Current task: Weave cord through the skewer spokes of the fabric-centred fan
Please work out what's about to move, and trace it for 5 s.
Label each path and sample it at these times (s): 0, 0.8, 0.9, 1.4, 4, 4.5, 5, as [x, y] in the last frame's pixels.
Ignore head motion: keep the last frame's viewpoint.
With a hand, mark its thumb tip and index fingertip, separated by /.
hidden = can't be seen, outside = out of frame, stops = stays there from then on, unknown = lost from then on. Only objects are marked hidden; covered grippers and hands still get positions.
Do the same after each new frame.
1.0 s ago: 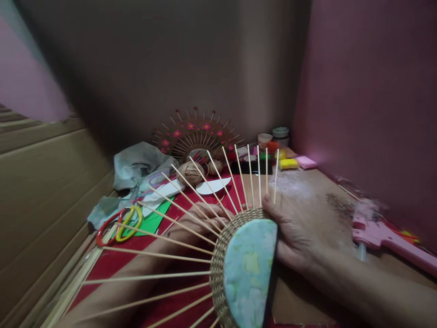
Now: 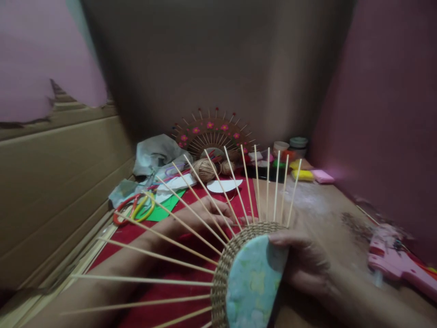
fabric-centred fan with skewer spokes: [231, 276] [229, 277] [229, 276] [229, 275] [241, 243] [241, 247] [248, 250]
thin jute weaving cord: [229, 215] [212, 214] [212, 207] [211, 194] hidden hidden hidden
left hand: [234, 223]/[234, 226] [194, 206]/[194, 206] [192, 196]/[192, 198] [191, 166]/[192, 168] unknown
right hand: [272, 243]/[261, 242] [269, 247]/[245, 231] [268, 246]/[251, 239] [264, 245]/[253, 243] [272, 222]/[266, 213] [277, 226]/[268, 221] [279, 237]/[273, 232]

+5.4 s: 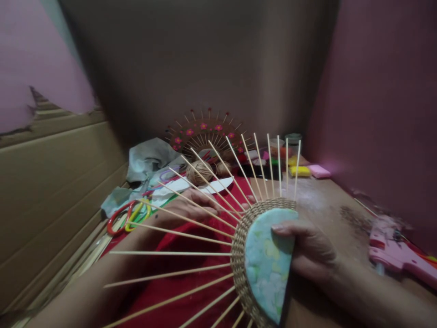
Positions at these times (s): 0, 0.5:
thin jute weaving cord: [225, 211] [211, 194]
left hand: [219, 213]/[219, 216] [181, 179]/[185, 180]

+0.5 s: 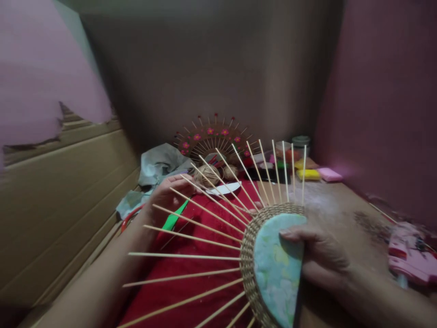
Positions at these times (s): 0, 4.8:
fabric-centred fan with skewer spokes: [257, 258] [266, 233]
thin jute weaving cord: [218, 198] [240, 218]
left hand: [189, 183]/[193, 184] [251, 218]/[256, 213]
right hand: [284, 238]/[278, 230] [284, 221]/[276, 216]

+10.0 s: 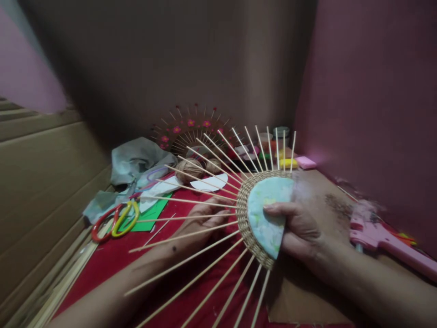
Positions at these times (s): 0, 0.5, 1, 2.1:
fabric-centred fan with skewer spokes: [249, 210] [251, 208] [251, 206] [252, 199]
thin jute weaving cord: hidden hidden [221, 210] [204, 192]
right hand: [264, 212]/[252, 189] [263, 208]/[258, 193] [262, 207]/[256, 191] [265, 203]/[261, 188]

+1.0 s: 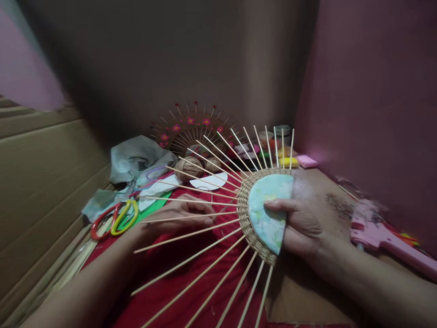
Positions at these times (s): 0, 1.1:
thin jute weaving cord: [220, 210] [203, 191]
left hand: [210, 220]/[212, 223] [177, 195]/[176, 195]

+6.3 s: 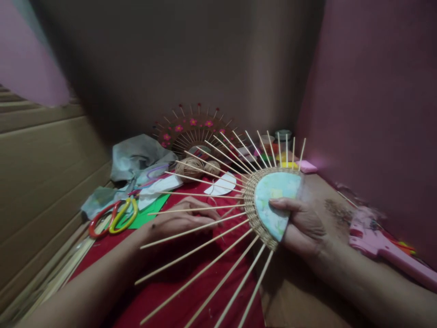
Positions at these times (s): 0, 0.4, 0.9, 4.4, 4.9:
fabric-centred fan with skewer spokes: [256, 197] [256, 194] [259, 186] [247, 183] [252, 183]
thin jute weaving cord: hidden [215, 195] [197, 198] hidden [205, 202]
right hand: [267, 204]/[260, 181] [269, 203]/[265, 179] [270, 197]/[269, 173] [251, 211]/[249, 185] [254, 202]/[255, 185]

